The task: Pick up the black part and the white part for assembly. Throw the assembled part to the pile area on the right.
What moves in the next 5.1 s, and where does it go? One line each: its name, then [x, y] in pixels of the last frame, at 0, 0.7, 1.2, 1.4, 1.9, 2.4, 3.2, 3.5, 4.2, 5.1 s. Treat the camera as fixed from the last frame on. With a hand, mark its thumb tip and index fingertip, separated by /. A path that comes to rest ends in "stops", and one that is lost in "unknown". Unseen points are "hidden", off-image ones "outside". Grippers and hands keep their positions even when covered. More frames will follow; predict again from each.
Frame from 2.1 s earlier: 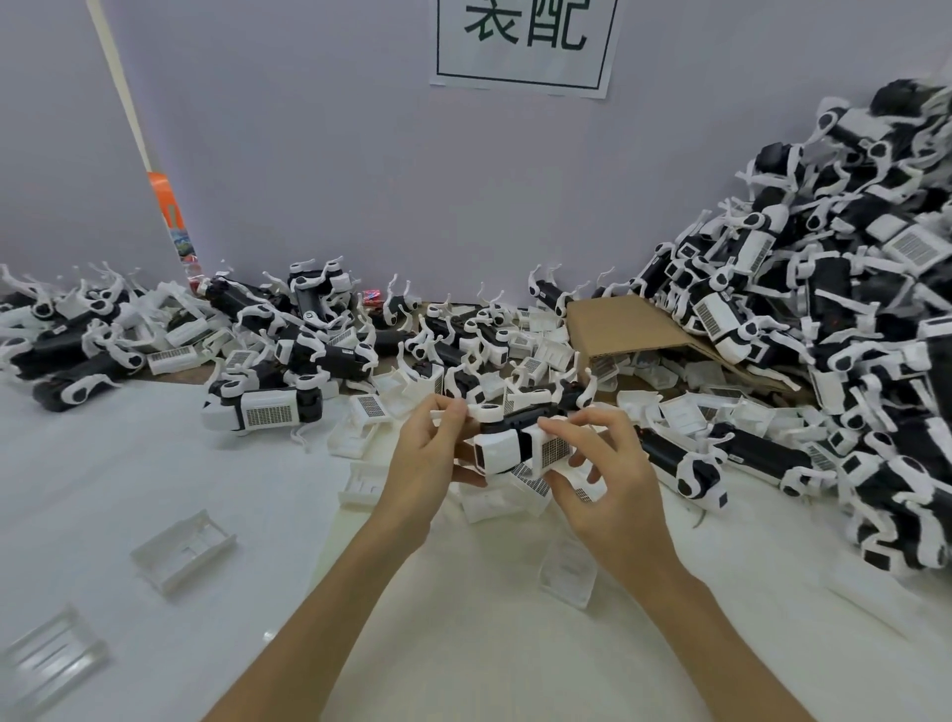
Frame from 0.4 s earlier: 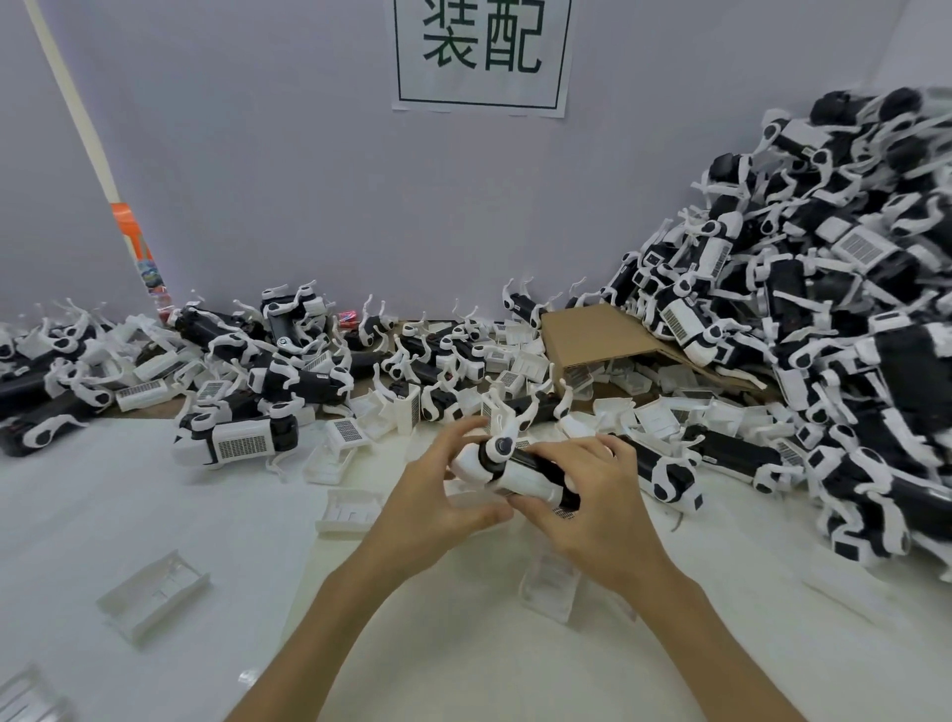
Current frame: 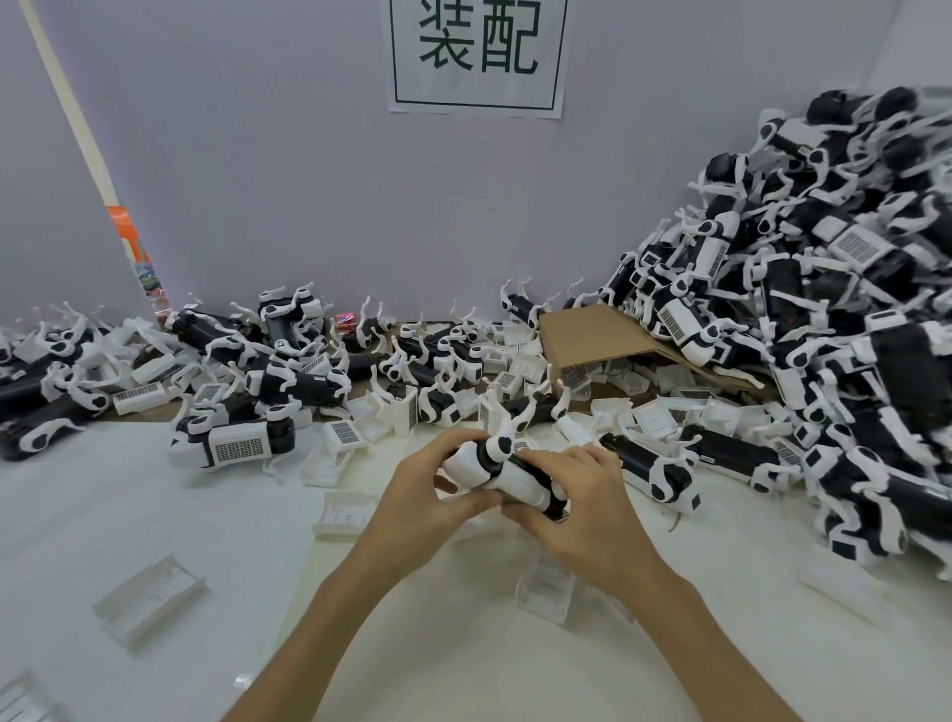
black and white toy robot dog: [506, 475] [489, 457] outside outside hidden hidden hidden hidden hidden hidden
black and white toy robot dog: [646, 467] [646, 467] [646, 467] [646, 467] [646, 467] [646, 467] [580, 467] [525, 488] [520, 524] hidden
left hand: [503, 490]/[497, 440] [411, 408]/[422, 406] [347, 402]/[385, 412] [349, 401]/[386, 409] [277, 433]/[223, 408] [300, 450]/[243, 413] [536, 546]/[521, 436] [501, 520]/[497, 470] [441, 453]/[456, 477] [468, 480]/[469, 506]
right hand: [499, 503]/[509, 446] [510, 472]/[501, 438] outside [645, 158]/[659, 119] [683, 466]/[705, 434] [640, 520]/[682, 480] [648, 442]/[632, 457] [588, 456]/[581, 483] [539, 505]/[549, 466] [554, 393]/[558, 363]

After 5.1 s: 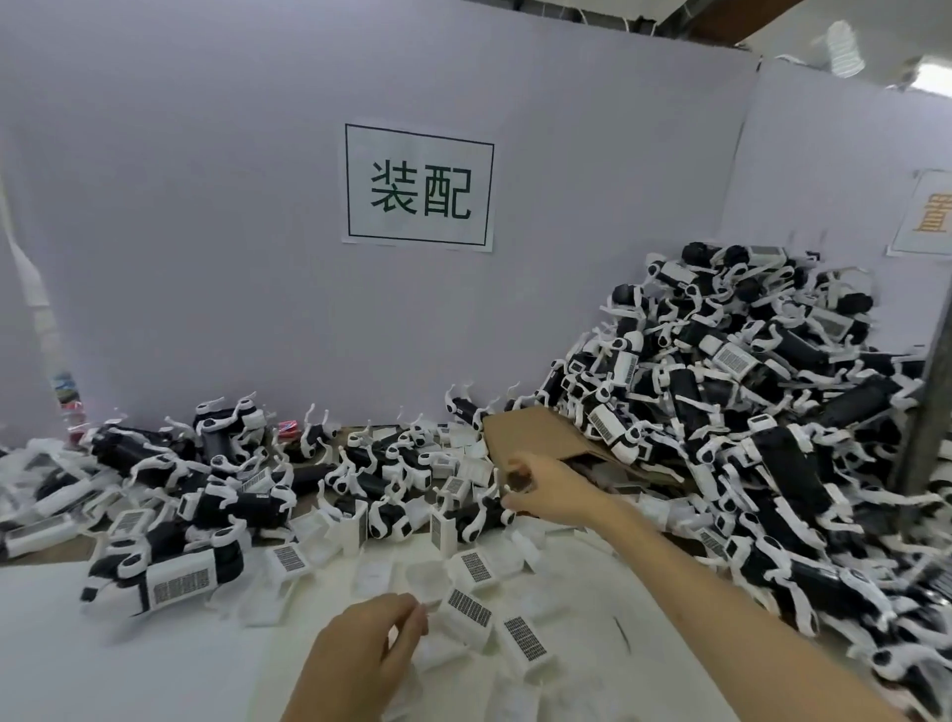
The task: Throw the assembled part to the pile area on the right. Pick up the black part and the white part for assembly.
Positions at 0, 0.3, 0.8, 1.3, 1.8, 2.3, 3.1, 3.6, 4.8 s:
black and white toy robot dog: [478, 518] [463, 520] [456, 473] [454, 617] [372, 570] [421, 576] [424, 582] [393, 569] [443, 599]
white cover with grid pattern: [467, 615] [467, 615] [467, 615] [468, 612] [469, 609] [469, 567] [439, 579] [496, 542] [451, 593]
left hand: [423, 604]/[425, 634] [430, 613]/[427, 636] [432, 614]/[433, 629] [473, 597]/[467, 587] [339, 534]/[394, 527] [411, 572]/[421, 554] [422, 579]/[418, 559] [380, 550]/[397, 551] [459, 596]/[458, 574]
right hand: [501, 502]/[503, 471] [451, 536]/[454, 518] [483, 467]/[466, 468] [479, 564]/[466, 543] [458, 634]/[460, 583] [477, 568]/[472, 554] [450, 596]/[447, 569] [483, 565]/[499, 509] [481, 572]/[465, 517]

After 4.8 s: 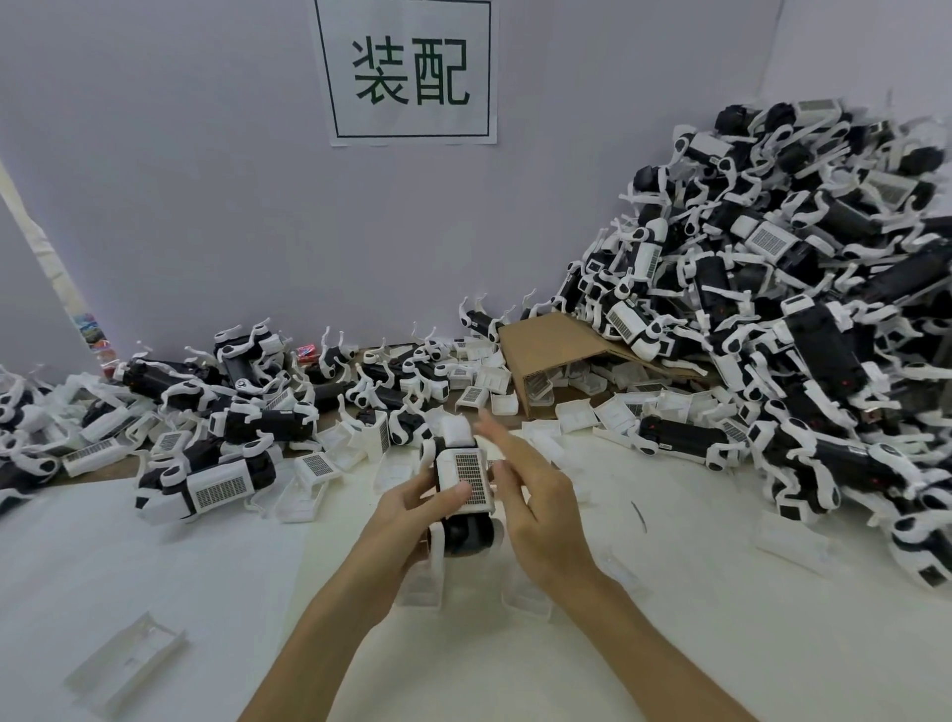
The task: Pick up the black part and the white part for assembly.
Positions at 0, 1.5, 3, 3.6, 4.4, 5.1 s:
white cover with grid pattern: [467, 479] [476, 497] [469, 492] [473, 500] [472, 502] [469, 492]
left hand: [475, 482]/[476, 466] [487, 509]/[485, 458] [470, 464]/[481, 450] [473, 470]/[441, 463] [470, 468]/[414, 479] [463, 461]/[410, 472]
right hand: [497, 462]/[478, 411] [457, 486]/[467, 449] [427, 501]/[467, 422] [441, 515]/[464, 465] [436, 510]/[459, 478] [438, 506]/[460, 475]

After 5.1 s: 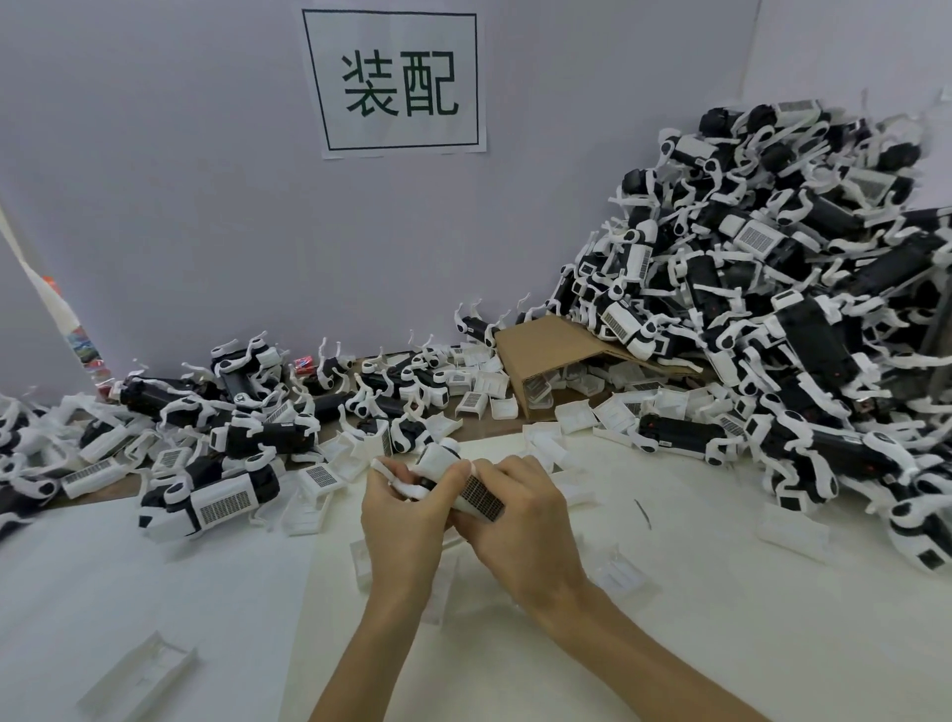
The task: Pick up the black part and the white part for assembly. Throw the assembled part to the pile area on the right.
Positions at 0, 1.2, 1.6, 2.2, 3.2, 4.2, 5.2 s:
white cover with grid pattern: [476, 496] [469, 492] [476, 480] [455, 478] [463, 485] [464, 485] hidden
left hand: [469, 466]/[417, 478] [443, 468]/[456, 474] [474, 488]/[474, 474] [439, 473]/[472, 458] [462, 485]/[464, 454] [428, 446]/[433, 435] [365, 473]/[387, 473]
right hand: [446, 511]/[466, 479] [455, 514]/[470, 486] [468, 491]/[467, 461] [454, 494]/[474, 461] [468, 496]/[473, 455] [474, 492]/[481, 458] [549, 325]/[540, 320]

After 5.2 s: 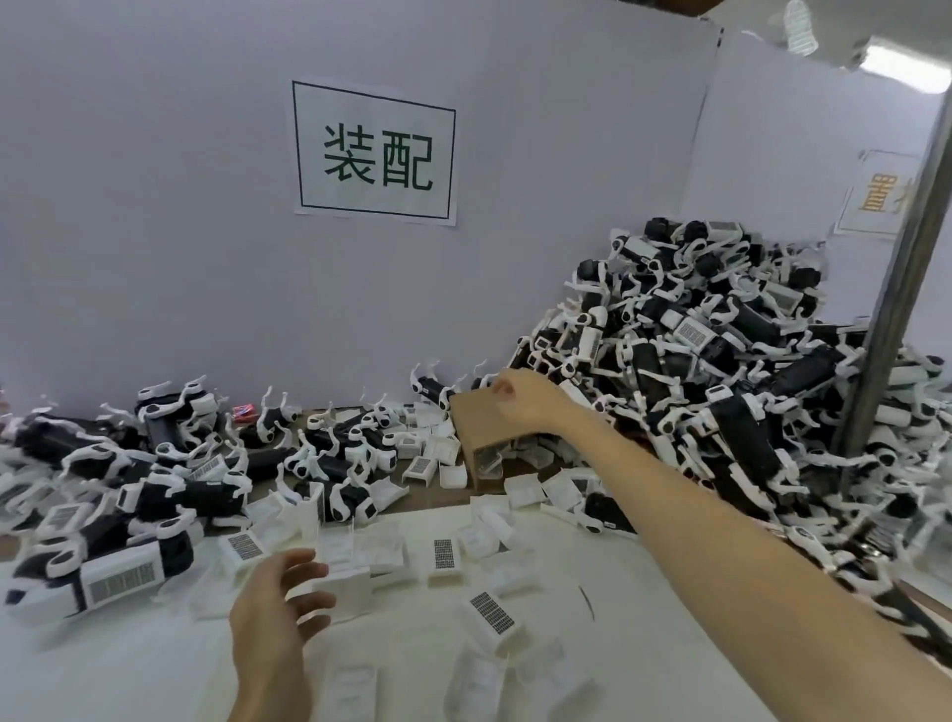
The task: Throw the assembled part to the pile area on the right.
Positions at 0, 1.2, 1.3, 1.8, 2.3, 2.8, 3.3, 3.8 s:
black and white toy robot dog: hidden [339, 472] [339, 472] [401, 481] [439, 542] [437, 544] [357, 548] [333, 566]
black and white toy robot dog: hidden [356, 437] [363, 434] [426, 467] [466, 465] [458, 471] [442, 495] [448, 484]
black and white toy robot dog: hidden [337, 423] [337, 423] [368, 437] [412, 467] [415, 467] [391, 463] [391, 463]
left hand: [293, 553]/[318, 553] [391, 561]/[396, 553] [387, 565]/[396, 555] [380, 545]/[363, 512] [385, 534]/[378, 503] [411, 541]/[395, 501] [363, 528]/[374, 539] [356, 526]/[365, 558]
right hand: [501, 401]/[493, 394] [362, 453]/[359, 434] [374, 452]/[368, 433] [430, 490]/[414, 484] [462, 512]/[446, 515] [469, 506]/[455, 508] [418, 527]/[412, 533] [449, 524]/[458, 507]

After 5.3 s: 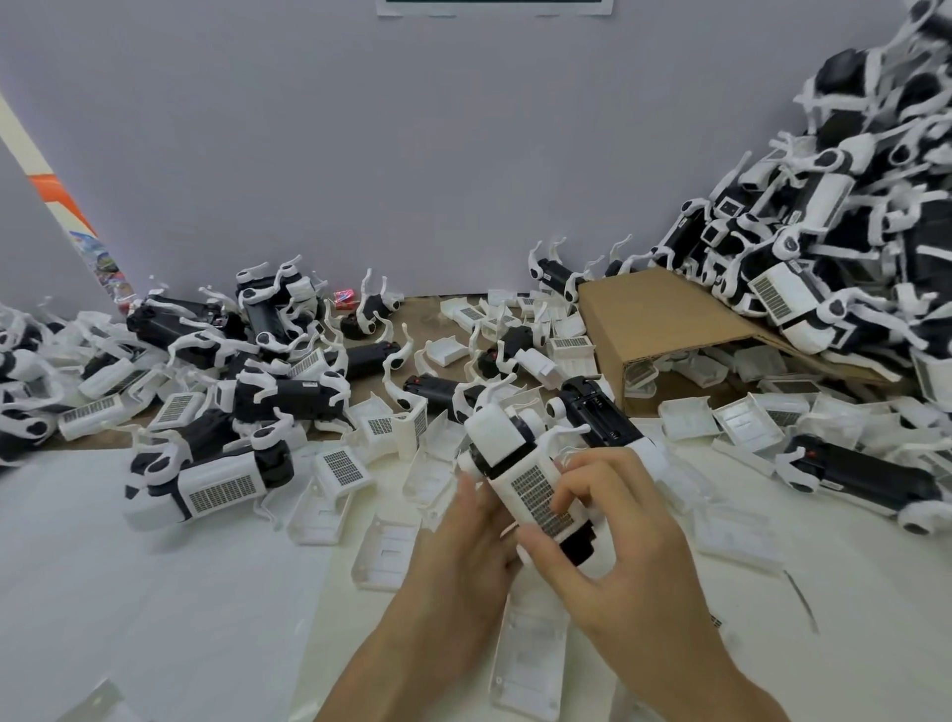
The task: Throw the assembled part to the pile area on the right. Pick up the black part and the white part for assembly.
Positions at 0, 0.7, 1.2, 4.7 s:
black and white toy robot dog: [602, 423] [602, 423] [602, 423] [504, 483]
white cover with grid pattern: [538, 496] [516, 500] [516, 495] hidden
left hand: [479, 458]/[546, 459] [496, 473]/[558, 474] [506, 466]/[558, 478] [431, 488]/[450, 489]
right hand: [524, 525]/[554, 509] [512, 539]/[516, 483] [532, 516]/[519, 492] [582, 492]/[581, 467]

